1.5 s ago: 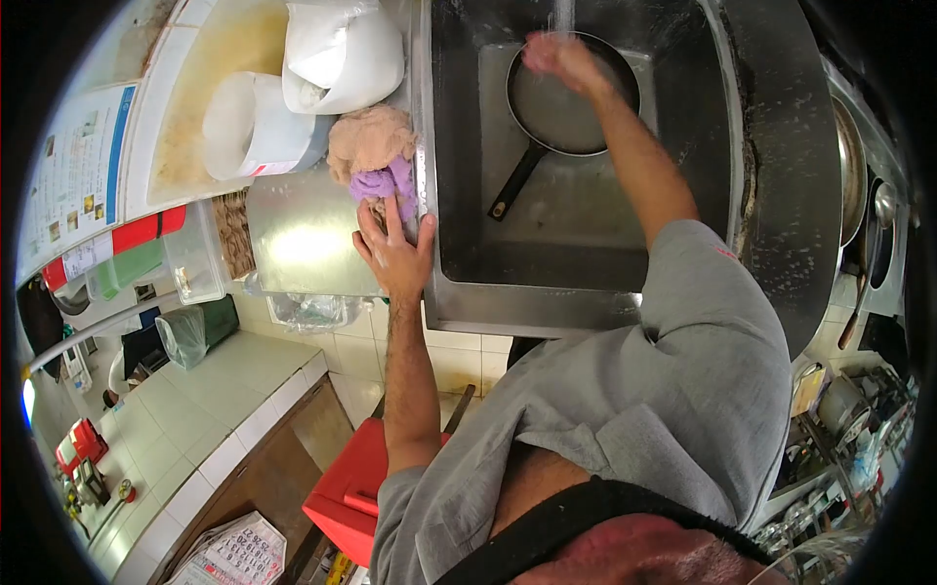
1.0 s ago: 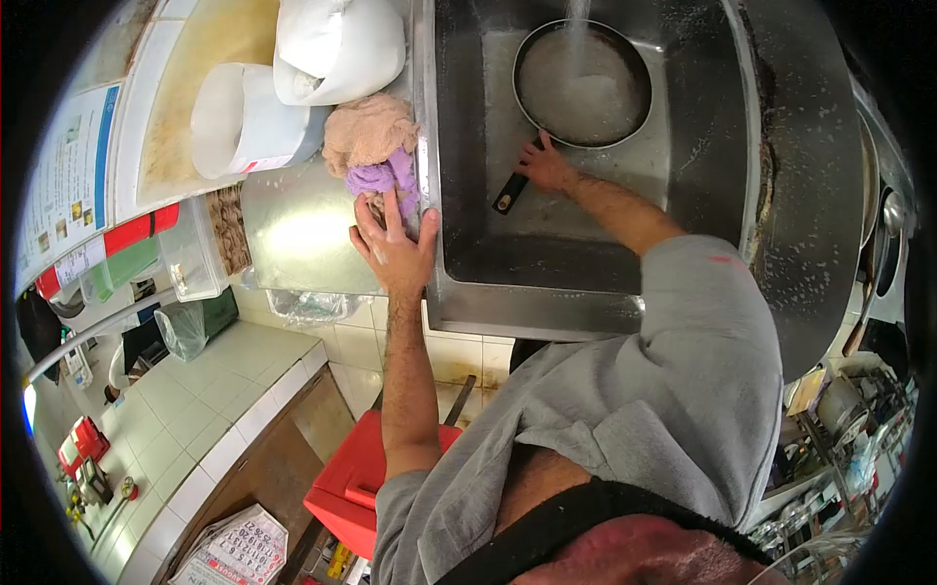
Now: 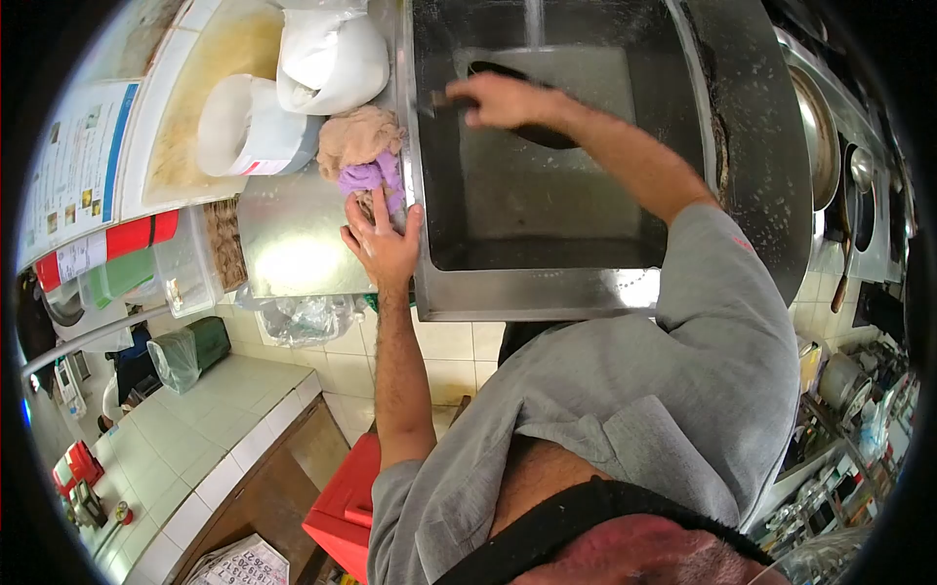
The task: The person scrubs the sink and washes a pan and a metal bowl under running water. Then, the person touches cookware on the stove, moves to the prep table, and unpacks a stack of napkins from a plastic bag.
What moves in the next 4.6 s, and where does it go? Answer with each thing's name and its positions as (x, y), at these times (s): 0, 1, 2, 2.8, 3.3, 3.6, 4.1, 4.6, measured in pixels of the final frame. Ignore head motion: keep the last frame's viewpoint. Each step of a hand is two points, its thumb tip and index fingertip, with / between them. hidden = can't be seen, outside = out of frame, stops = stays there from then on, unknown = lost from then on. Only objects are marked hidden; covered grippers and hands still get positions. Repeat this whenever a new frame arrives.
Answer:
black frying pan: (530, 111) (565, 96) stops
left hand: (416, 206)/(378, 184) outside/(547, 10) (582, 159)/(568, 167) (747, 385)/(763, 362) (702, 347)/(733, 330) (705, 314)/(705, 301) (698, 357)/(702, 345) (722, 379)/(724, 362)
right hand: (468, 117)/(457, 105) (500, 9)/(499, 14) (669, 391)/(674, 349) (733, 445)/(739, 436) (758, 434)/(771, 432) (782, 540)/(785, 540) outside (665, 577)/(657, 578)

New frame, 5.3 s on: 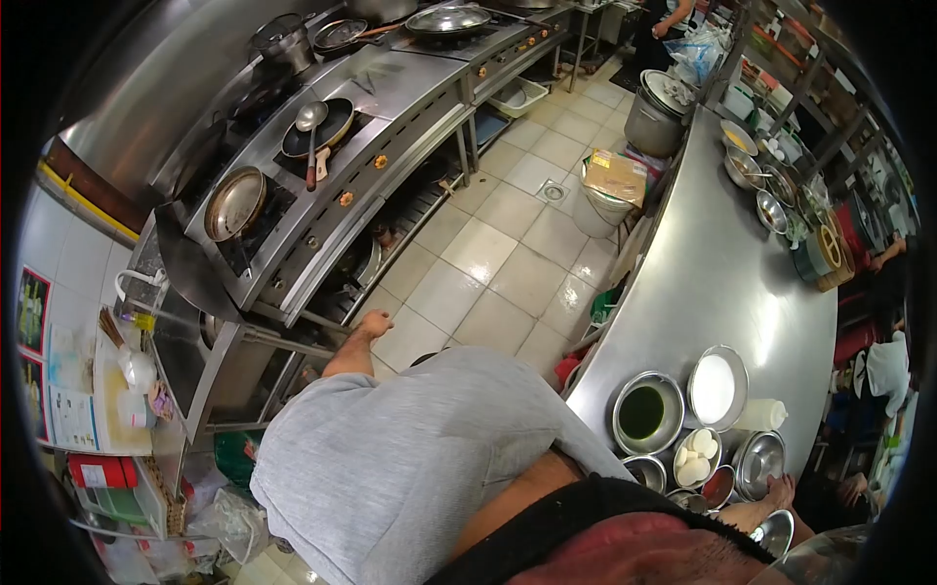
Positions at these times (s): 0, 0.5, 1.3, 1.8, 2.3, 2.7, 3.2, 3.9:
small metal bowl: (760, 464) (763, 462) (777, 469) hidden hidden hidden (326, 231) (205, 318)
left hand: (393, 323)/(387, 314) (393, 325)/(388, 315) (394, 328)/(389, 319) (394, 331)/(388, 321) (386, 341)/(379, 331) (368, 349)/(363, 339) (313, 437)/(309, 434) (275, 472)/(280, 476)
right hand: (781, 467)/(778, 467) (778, 470)/(781, 466) (793, 487)/(805, 478) (811, 434)/(818, 428) (807, 384)/(810, 379) (812, 319)/(811, 313) (313, 244)/(318, 245) (197, 338)/(198, 320)

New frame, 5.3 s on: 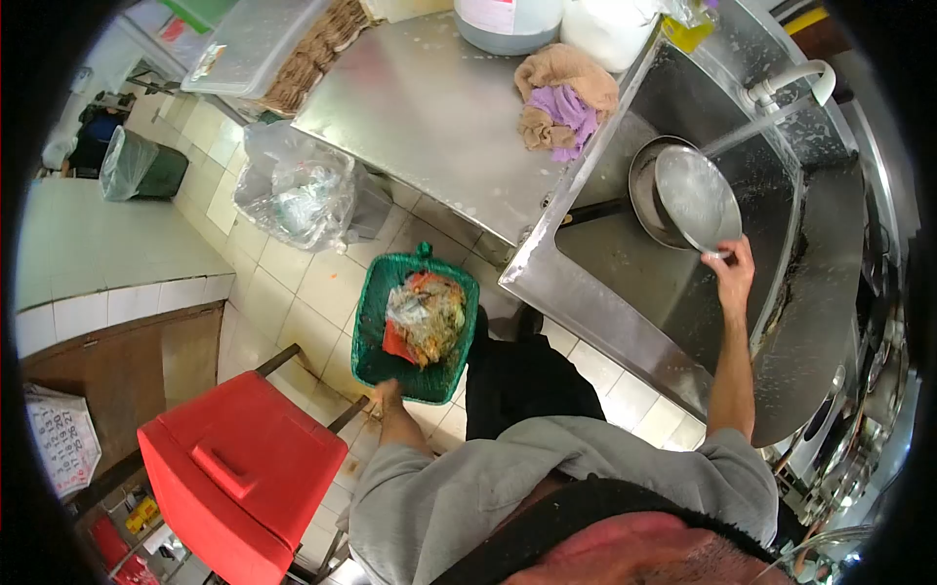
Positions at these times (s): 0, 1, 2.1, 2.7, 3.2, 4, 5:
small metal bowl: (697, 199) (684, 227) (669, 187) (861, 156) (842, 80) (665, 182) (861, 164)
green waste basket: (416, 326) (434, 348) stops
left hand: (393, 365)/(384, 367) (611, 157)/(617, 117) (536, 117)/(512, 80) (567, 158)/(531, 112) (571, 158)/(533, 111) unknown
right hand: (705, 249)/(721, 244) (712, 261)/(727, 246) (661, 205)/(679, 209) (853, 166)/(870, 170) (847, 92)/(860, 105) (653, 198)/(670, 203) (873, 171)/(867, 180)

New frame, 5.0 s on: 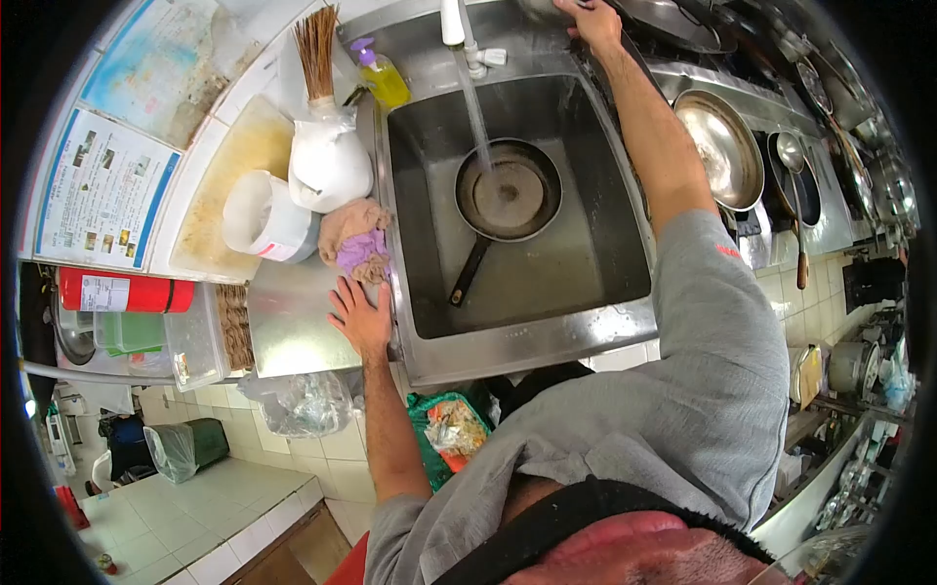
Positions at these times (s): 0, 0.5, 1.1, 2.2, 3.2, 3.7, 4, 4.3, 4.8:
small metal bowl: (550, 9) (583, 89) (618, 251) (481, 192) (565, 18) (529, 157) (500, 193) (470, 171) (343, 262)
bunch of purple and tan cloths: (357, 243) (357, 243) (357, 243) (345, 193) (349, 198) (349, 199) (348, 197) (347, 195) hidden
right hand: outside/(575, 8) (661, 42)/(649, 44) (653, 263)/(657, 257) (499, 211)/(510, 193) (580, 7)/(579, 13) (542, 169)/(551, 150) (525, 213)/(523, 201) (489, 196)/(500, 179) (409, 247)/(419, 219)

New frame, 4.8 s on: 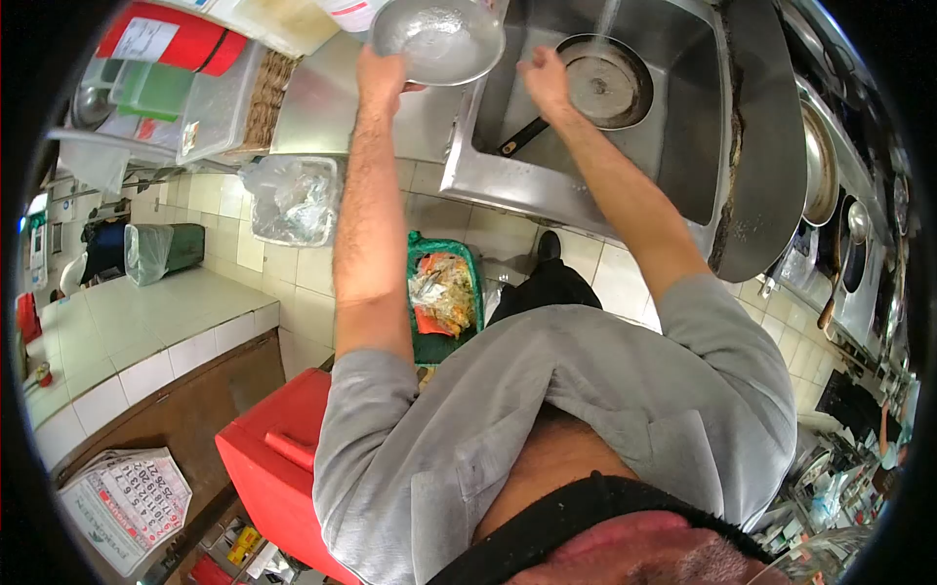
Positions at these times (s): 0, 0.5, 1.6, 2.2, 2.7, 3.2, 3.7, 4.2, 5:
small metal bowl: (436, 38) (452, 114) (703, 167) (594, 86) (630, 78) (568, 35) (598, 27) (591, 75) (591, 75)
left hand: (407, 54)/(399, 33) (415, 99)/(399, 56) (661, 107)/(687, 69) (567, 80)/(552, 45) (419, 84)/(389, 68) (515, 94)/(507, 66) (511, 90)/(502, 67) (491, 125)/(477, 86) (481, 123)/(480, 82)
right hand: (506, 59)/(525, 44) (449, 141)/(459, 115) (682, 206)/(695, 184) (622, 118)/(617, 109) (644, 90)/(652, 65) (592, 42)/(589, 34) (613, 40)/(616, 33) (635, 19)/(658, 18) (587, 84)/(582, 85)

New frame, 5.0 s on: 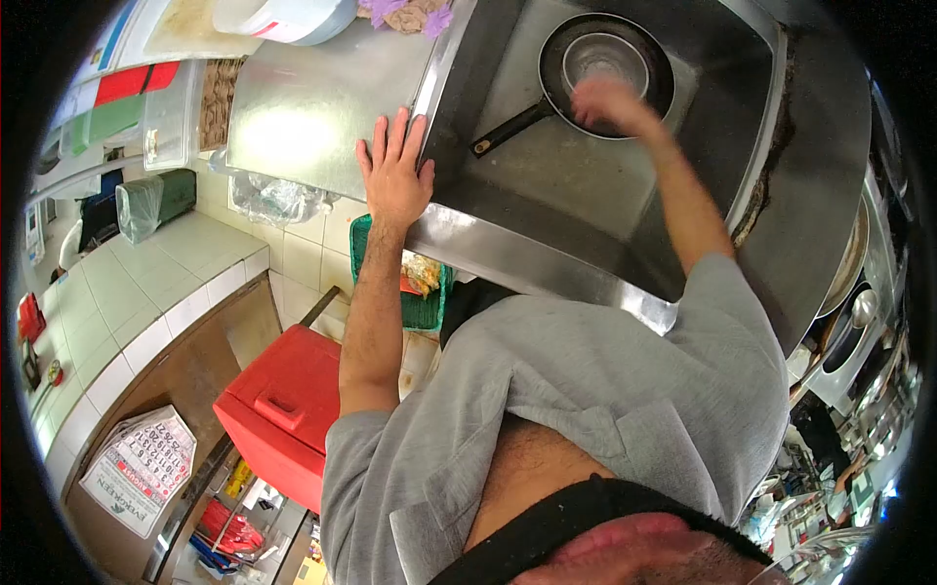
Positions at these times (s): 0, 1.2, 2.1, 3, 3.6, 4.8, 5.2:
left hand: (428, 157)/(424, 113) (373, 290)/(340, 278) (412, 396)/(395, 393) (420, 396)/(407, 381) (413, 381)/(408, 371) (399, 343)/(390, 331) (371, 237)/(347, 212)
right hand: (581, 94)/(575, 93) (568, 118)/(579, 109) (564, 114)/(572, 113) (568, 117)/(573, 111) (575, 111)/(581, 107) (356, 235)/(349, 216) (602, 152)/(596, 148)

